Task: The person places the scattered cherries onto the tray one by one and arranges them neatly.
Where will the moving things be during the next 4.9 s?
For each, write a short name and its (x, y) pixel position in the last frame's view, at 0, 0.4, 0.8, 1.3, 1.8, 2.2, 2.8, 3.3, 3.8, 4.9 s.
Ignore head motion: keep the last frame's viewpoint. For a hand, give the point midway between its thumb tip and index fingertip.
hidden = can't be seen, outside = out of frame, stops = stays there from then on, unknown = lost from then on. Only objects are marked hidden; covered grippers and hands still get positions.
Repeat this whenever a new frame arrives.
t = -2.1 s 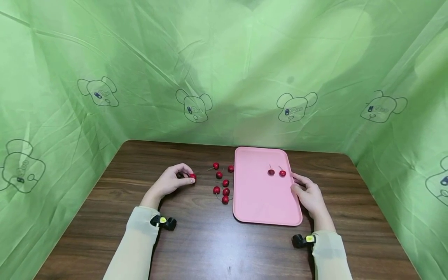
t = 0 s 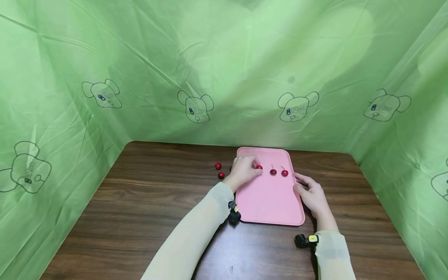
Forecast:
left hand: (261, 169) (262, 171) (262, 172) (262, 172) (261, 170) (249, 156) (208, 156) (205, 160) (208, 163) (217, 168)

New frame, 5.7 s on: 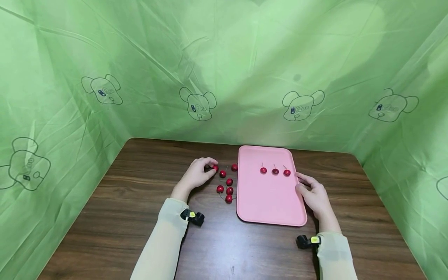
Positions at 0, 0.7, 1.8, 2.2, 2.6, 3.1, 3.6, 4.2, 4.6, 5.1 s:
red cherry: (215, 168) (213, 169) (210, 171) (207, 169) (206, 170) (206, 170) (206, 170) (209, 168) (216, 165) (230, 165)
left hand: (215, 168) (213, 170) (211, 172) (208, 172) (206, 171) (207, 173) (208, 172) (210, 171) (217, 168) (231, 166)

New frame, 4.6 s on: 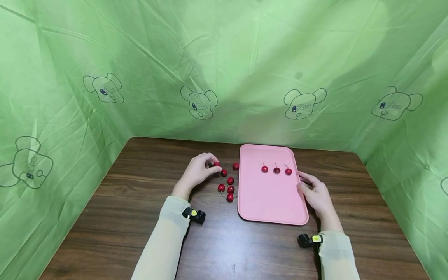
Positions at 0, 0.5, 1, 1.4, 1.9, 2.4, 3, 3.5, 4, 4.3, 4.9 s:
red cherry: (217, 164) (231, 163) (248, 161) (252, 164) (252, 166) stops
left hand: (218, 167) (232, 165) (250, 163) (254, 166) (254, 168) (253, 169) (252, 166) (230, 161) (216, 164) (214, 164) (221, 169)

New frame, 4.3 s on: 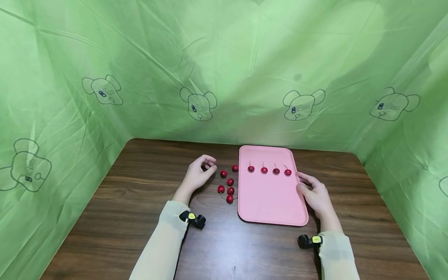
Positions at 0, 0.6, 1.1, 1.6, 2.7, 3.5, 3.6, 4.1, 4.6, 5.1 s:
red cherry: (223, 174) (223, 174) (223, 174) (224, 174) (223, 173) (223, 173) (223, 173) (221, 173) (221, 172) (235, 173)
left hand: (214, 165) (220, 170) (222, 173) (223, 174) (222, 175) (222, 175) (221, 175) (220, 175) (219, 175) (223, 175)

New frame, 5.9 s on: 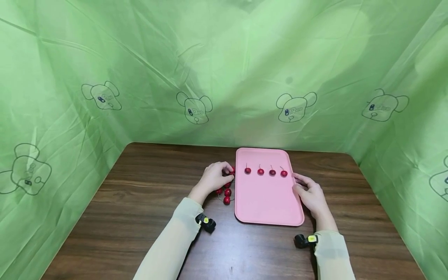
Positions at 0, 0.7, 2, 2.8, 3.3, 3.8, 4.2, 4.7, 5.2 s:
red cherry: (232, 173) (232, 173) (267, 176) (283, 184) (287, 186) stops
left hand: (232, 175) (231, 176) (270, 178) (285, 186) (288, 188) (288, 187) (275, 182) (232, 167) (214, 172)

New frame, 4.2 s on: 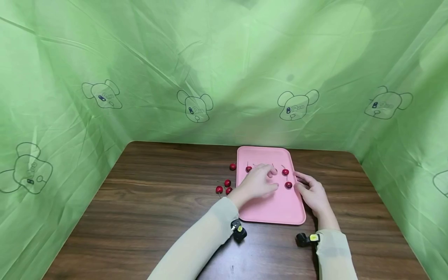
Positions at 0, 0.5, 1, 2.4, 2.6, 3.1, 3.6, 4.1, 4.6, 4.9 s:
red cherry: (219, 190) (219, 190) (219, 190) (215, 184) (215, 182) (211, 186) (208, 181) (208, 180) (212, 179) (223, 176)
left hand: (276, 180) (233, 166) (215, 171) (217, 187) (217, 184) (213, 182) (206, 178) (208, 182) (211, 182) (224, 180)

